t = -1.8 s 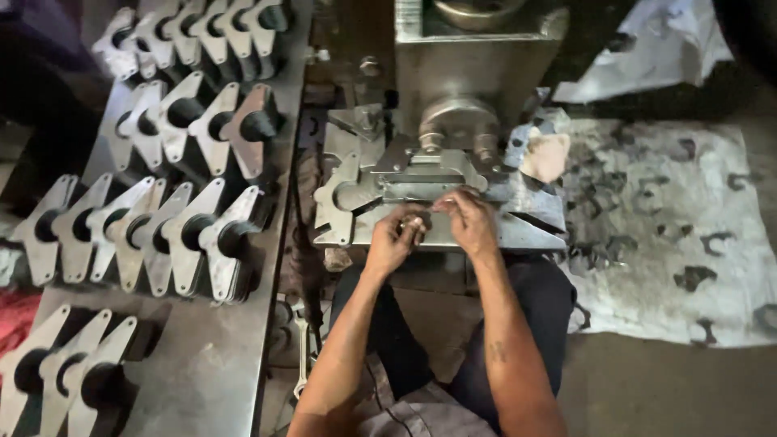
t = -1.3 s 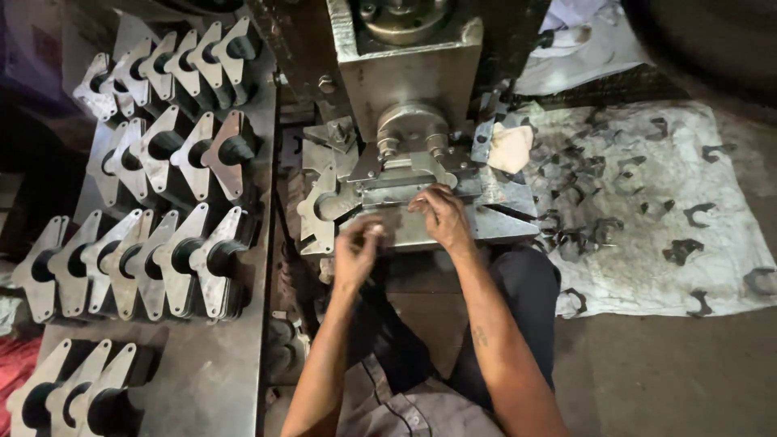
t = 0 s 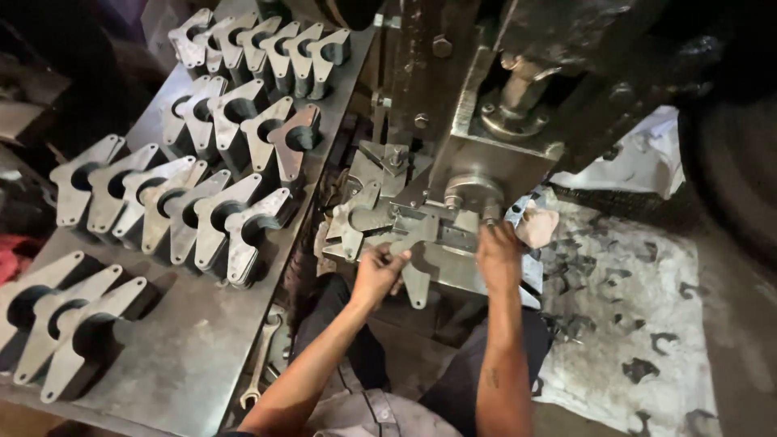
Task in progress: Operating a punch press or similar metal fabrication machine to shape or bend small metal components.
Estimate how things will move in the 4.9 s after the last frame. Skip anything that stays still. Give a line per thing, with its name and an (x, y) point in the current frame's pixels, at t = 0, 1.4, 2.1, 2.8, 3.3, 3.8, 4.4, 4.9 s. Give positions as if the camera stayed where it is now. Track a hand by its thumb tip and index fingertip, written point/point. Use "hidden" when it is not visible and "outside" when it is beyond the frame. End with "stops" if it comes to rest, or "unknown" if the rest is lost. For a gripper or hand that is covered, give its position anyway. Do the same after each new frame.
flat winged metal plate: (409, 252) (428, 226) (422, 232) (454, 211) (462, 236) (545, 233) hidden hidden
flat winged metal plate: (345, 218) (345, 218) (345, 218) (345, 218) (340, 217) (415, 252) (426, 231) (427, 226)
left hand: (406, 250)/(399, 256) (411, 279)/(407, 267) (424, 233)/(430, 221) (380, 257)/(384, 251) (339, 217)/(333, 220) (412, 242)/(408, 247) (420, 225)/(408, 234) (420, 253)/(421, 226)
right hand: (486, 234)/(485, 231) (447, 238)/(436, 248) (453, 263)/(450, 259) (442, 241)/(437, 243) (451, 246)/(468, 229) (543, 247)/(529, 239) (429, 243)/(426, 254) (473, 243)/(443, 250)

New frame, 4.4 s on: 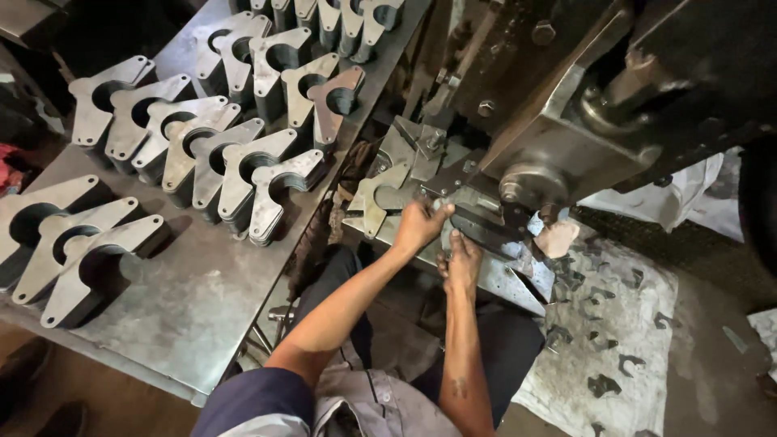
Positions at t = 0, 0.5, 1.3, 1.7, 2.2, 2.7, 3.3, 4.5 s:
flat winged metal plate: (452, 218) (456, 213) (487, 209) (487, 209) (500, 236) (545, 250) hidden hidden
flat winged metal plate: (370, 195) (370, 195) (370, 195) (386, 179) (374, 179) (441, 217) (447, 210) (490, 209)
left hand: (450, 211)/(434, 218) (447, 239)/(456, 212) (420, 244)/(434, 236) (380, 193)/(358, 176) (378, 191)/(365, 187) (443, 216)/(432, 224) (440, 223)/(429, 224) (429, 226)/(435, 223)
right hand: (454, 231)/(448, 241) (501, 239)/(467, 240) (482, 245)/(472, 233) (482, 238)/(474, 233) (489, 234)/(515, 221) (572, 258)/(538, 242) (451, 234)/(441, 241) (477, 242)/(470, 234)

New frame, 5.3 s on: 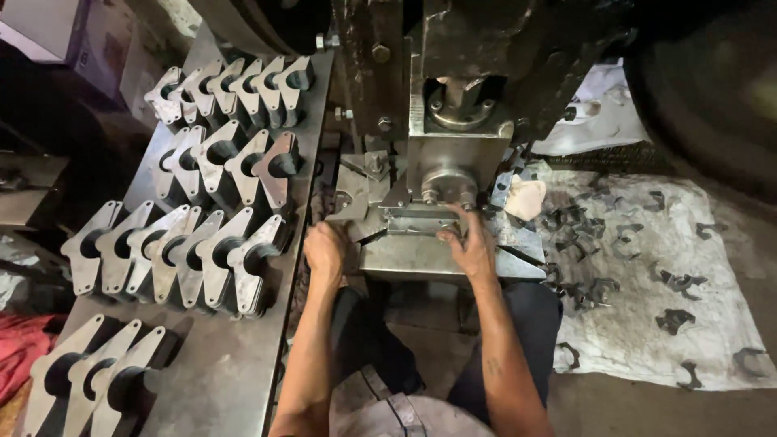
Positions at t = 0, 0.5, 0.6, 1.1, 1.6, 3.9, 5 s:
flat winged metal plate: (447, 215) (492, 219) (542, 203) hidden hidden hidden hidden
flat winged metal plate: (346, 215) (409, 241) (410, 227) (415, 222) (422, 220) hidden hidden
left hand: (335, 230)/(327, 237) (405, 239)/(401, 246) (410, 227)/(403, 239) (413, 223)/(406, 238) (423, 257)/(412, 232) (360, 235)/(355, 234) unknown
right hand: (445, 231)/(455, 211) (508, 217)/(504, 213) (541, 216)/(523, 210) (433, 245)/(426, 256) (469, 226)/(442, 244) unknown

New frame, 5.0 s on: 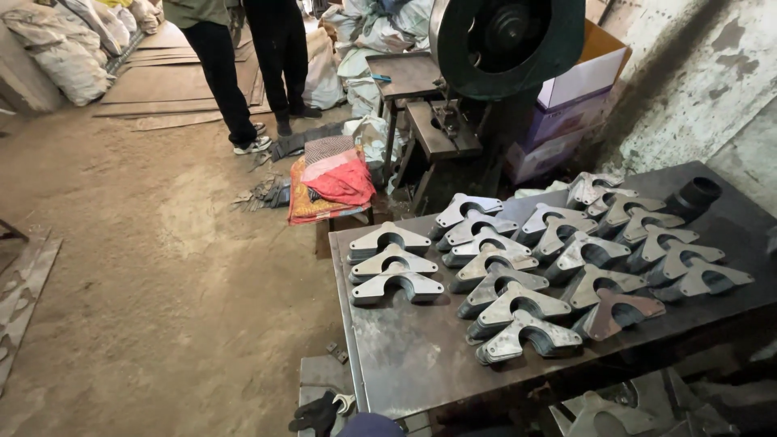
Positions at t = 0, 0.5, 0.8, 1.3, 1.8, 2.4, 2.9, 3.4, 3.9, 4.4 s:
flat winged metal plate: (597, 409) (597, 409) (597, 409) (597, 409) (597, 409) (597, 409) (597, 409) (597, 409) (597, 409) (621, 405)

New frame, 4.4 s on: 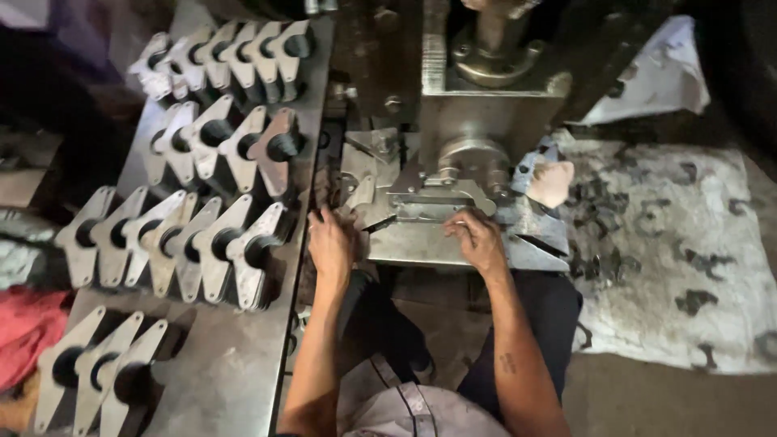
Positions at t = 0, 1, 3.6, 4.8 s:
flat winged metal plate: (464, 192) (562, 199) hidden hidden
flat winged metal plate: (352, 204) (416, 234) hidden (473, 198)
flat winged metal plate: hidden (334, 226) (334, 226) (337, 203)
left hand: (345, 221)/(327, 210) (408, 233)/(407, 238) (426, 241)/(429, 227) (337, 213)/(327, 214)
right hand: (456, 222)/(450, 222) (579, 204)/(547, 199) (466, 187)/(457, 182) (473, 211)/(488, 189)

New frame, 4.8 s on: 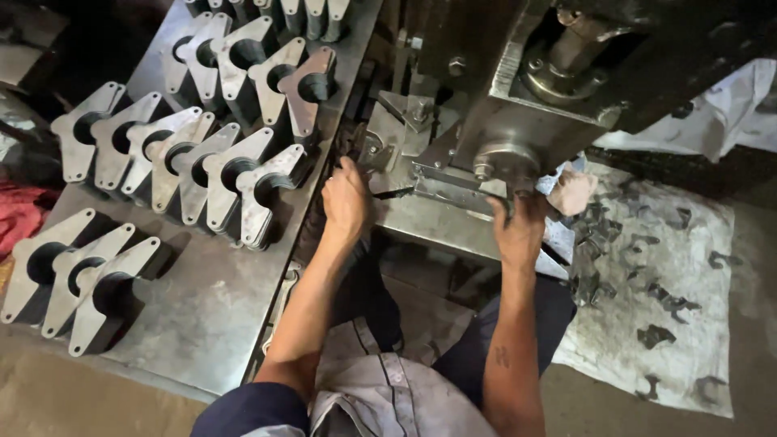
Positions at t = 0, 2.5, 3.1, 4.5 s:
flat winged metal plate: (362, 164) (465, 171) (507, 188) (528, 205)
flat winged metal plate: hidden (369, 187) (369, 187) (395, 204)
left hand: (358, 175)/(348, 173) (488, 178)/(484, 160) (453, 229)/(457, 225) (390, 209)/(380, 215)
right hand: (495, 202)/(515, 185) (458, 180)/(449, 178) (490, 206)/(482, 207) (528, 203)/(532, 193)

